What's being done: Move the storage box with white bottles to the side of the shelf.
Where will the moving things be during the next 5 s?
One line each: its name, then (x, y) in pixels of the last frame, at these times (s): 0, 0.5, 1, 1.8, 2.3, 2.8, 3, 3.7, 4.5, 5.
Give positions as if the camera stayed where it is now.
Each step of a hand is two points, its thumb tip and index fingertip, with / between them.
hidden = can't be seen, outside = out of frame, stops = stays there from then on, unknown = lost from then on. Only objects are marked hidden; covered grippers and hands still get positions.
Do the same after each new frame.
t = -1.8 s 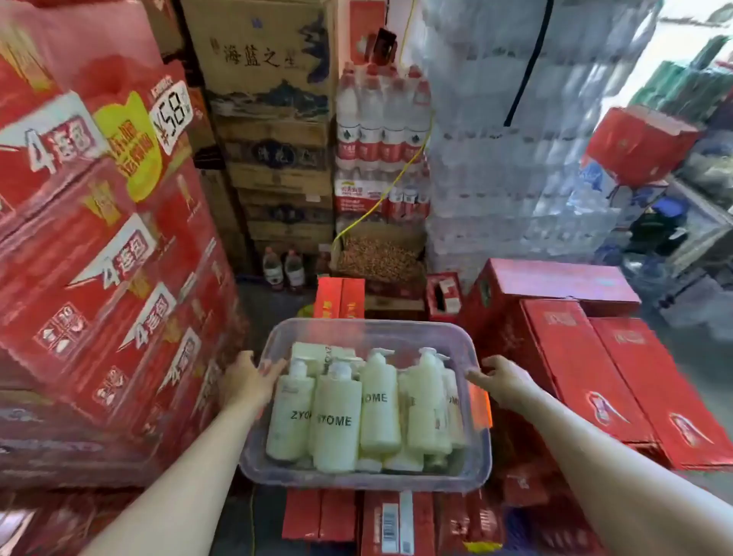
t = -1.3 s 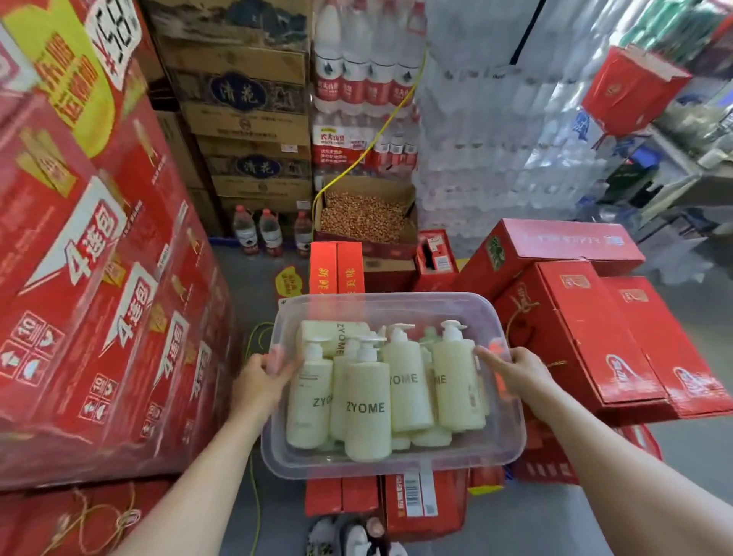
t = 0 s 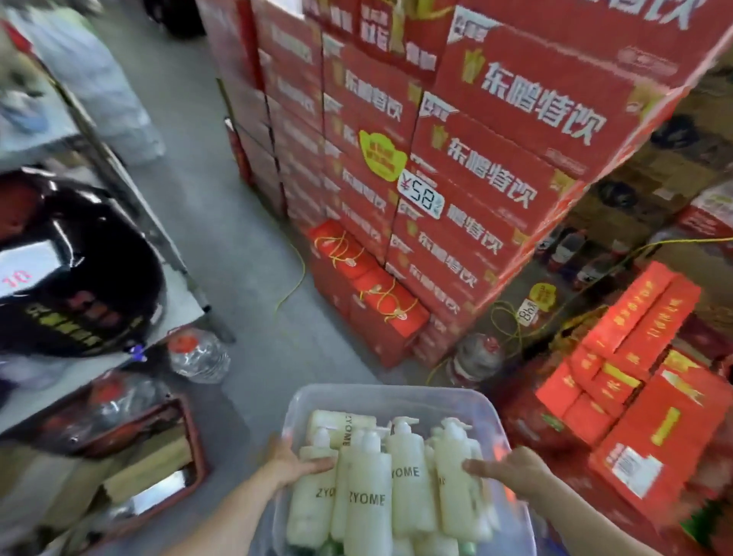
clear storage box of white bottles: (401, 479) (273, 284) (238, 170) (154, 77) (111, 31) outside outside outside outside outside
left hand: (338, 463)/(293, 433) (229, 283)/(206, 287) (201, 177)/(179, 188) (125, 82)/(113, 108) (82, 40)/(69, 45) outside/(43, 11) outside/(34, 3) outside outside outside
right hand: (462, 465)/(499, 483) (316, 261)/(356, 274) (272, 148)/(293, 151) (180, 63)/(199, 70) (130, 16)/(153, 23) outside outside outside outside outside

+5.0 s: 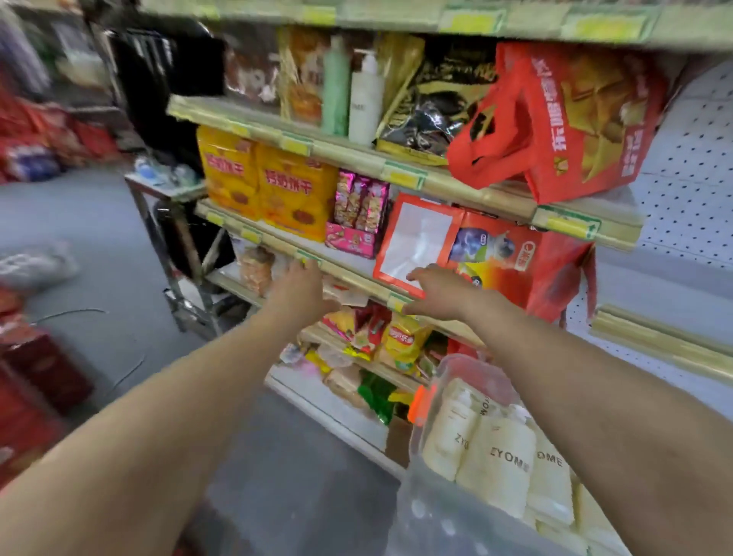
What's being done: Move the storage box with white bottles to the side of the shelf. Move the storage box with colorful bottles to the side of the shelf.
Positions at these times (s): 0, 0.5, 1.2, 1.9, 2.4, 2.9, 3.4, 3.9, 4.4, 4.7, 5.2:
left hand: (344, 302)/(309, 266) (99, 171)/(49, 156) (19, 132)/outside outside outside outside outside outside outside outside outside
right hand: (404, 310)/(413, 279) (167, 174)/(181, 149) (68, 127)/(77, 114) outside/(8, 101) outside outside outside (0, 191)/(11, 193) (47, 240)/(58, 240) (52, 243)/(62, 244) (53, 242)/(63, 243)

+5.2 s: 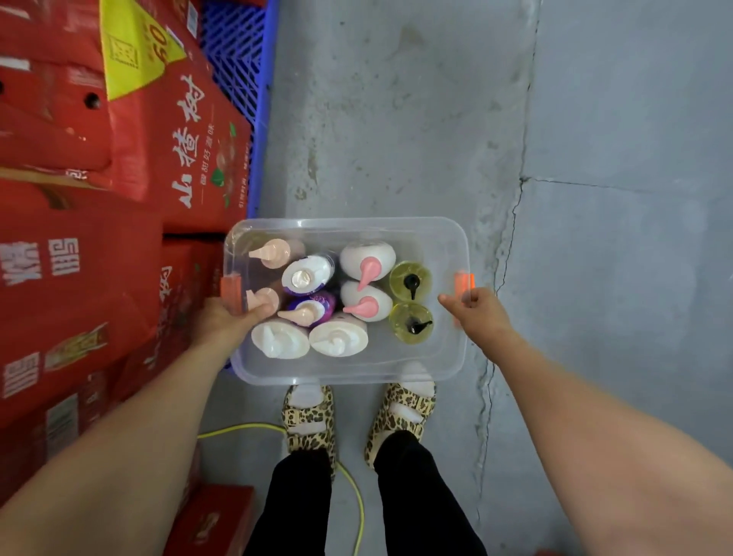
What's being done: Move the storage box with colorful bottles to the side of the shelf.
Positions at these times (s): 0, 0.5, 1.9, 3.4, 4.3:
clear storage box of colorful bottles: (347, 302) (419, 398) outside outside outside
left hand: (275, 305)/(251, 309) (338, 402)/(281, 407) unknown
right hand: (441, 294)/(459, 303) (589, 420)/(600, 441) outside outside outside

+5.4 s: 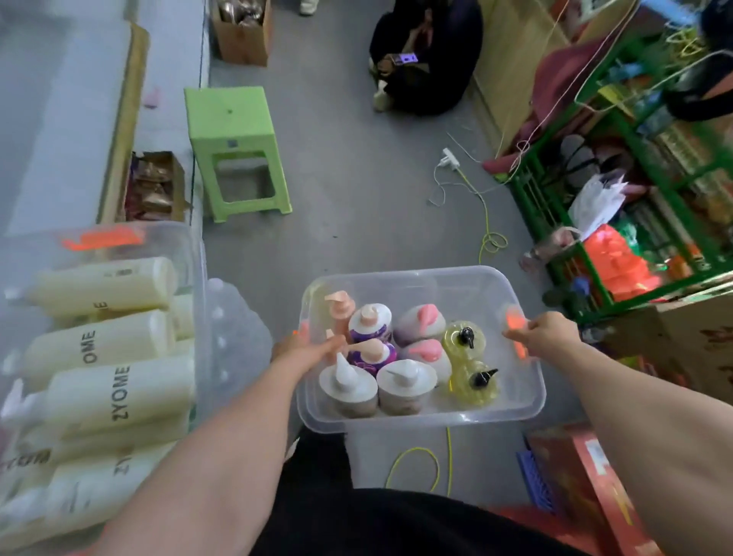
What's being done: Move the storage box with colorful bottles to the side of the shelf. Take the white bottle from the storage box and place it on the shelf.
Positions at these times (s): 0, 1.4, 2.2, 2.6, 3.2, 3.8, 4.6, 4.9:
clear storage box of colorful bottles: (420, 350) (271, 106) (231, 112) (231, 110) (222, 101) (199, 95) stops
left hand: (346, 336)/(316, 343) (236, 72)/(234, 93) (211, 84)/(224, 116) (209, 80)/(218, 115) (203, 58)/(199, 90) outside outside outside
right hand: (503, 333)/(524, 351) (285, 18)/(296, 14) (204, 27)/(208, 20) (208, 27)/(212, 16) (201, 15)/(197, 13) outside outside outside

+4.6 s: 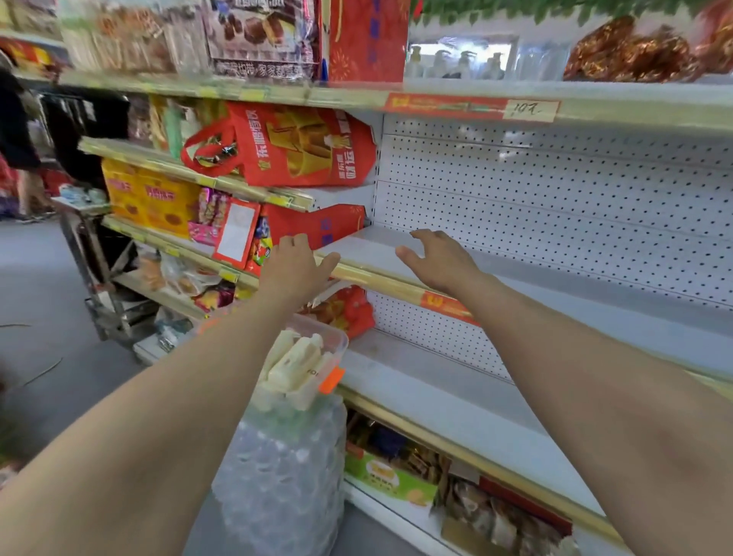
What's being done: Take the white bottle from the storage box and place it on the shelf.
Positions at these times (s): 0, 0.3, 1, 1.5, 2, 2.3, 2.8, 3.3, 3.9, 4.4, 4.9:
white ZYOME pump bottle: hidden hidden (297, 366) (305, 348) (320, 339) (326, 341) (321, 324) (335, 253) (381, 223) (387, 219) (382, 214)
white ZYOME pump bottle: hidden hidden (270, 357) (270, 354) (279, 349) (279, 349) (281, 347) (290, 282) (333, 232) (348, 232) (348, 236)
left hand: (335, 252)/(301, 239) (308, 256)/(282, 254) (282, 321)/(277, 324) (273, 329)/(274, 326) (281, 337)/(277, 323) (284, 342)/(270, 347) (279, 343)/(276, 346) (280, 277)/(290, 278) (330, 225)/(333, 230) (348, 221)/(348, 229) (347, 225)/(348, 229)
right hand: (399, 246)/(414, 229) (360, 254)/(373, 247) (282, 342)/(314, 354) (295, 337)/(304, 345) (300, 324)/(312, 338) (311, 329)/(315, 339) (307, 314)/(312, 320) (327, 247)/(333, 250) (372, 219)/(387, 221) (376, 214)/(390, 214) (374, 216)/(387, 213)

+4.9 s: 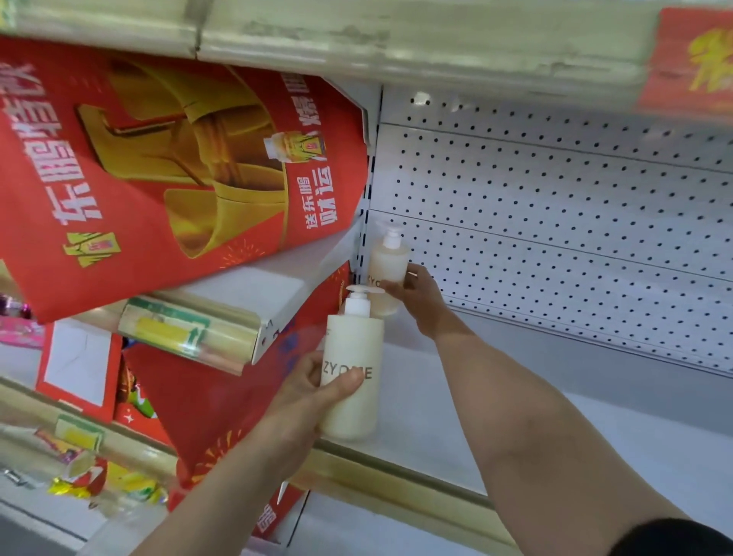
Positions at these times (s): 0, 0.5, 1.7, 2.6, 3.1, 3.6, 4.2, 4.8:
white ZYOME pump bottle: (387, 275) (384, 269) (431, 281) (421, 291) stops
white ZYOME pump bottle: (352, 374) (353, 376) (388, 274) (377, 287) stops
left hand: (360, 379)/(348, 357) (364, 381)/(350, 360) (398, 292)/(373, 267) (391, 282)/(359, 215) (163, 469)/(153, 388) outside outside outside
right hand: (379, 287)/(395, 273) (397, 278)/(403, 288) (422, 280)/(441, 255) (435, 304)/(477, 246) (271, 531)/(346, 438) outside outside outside

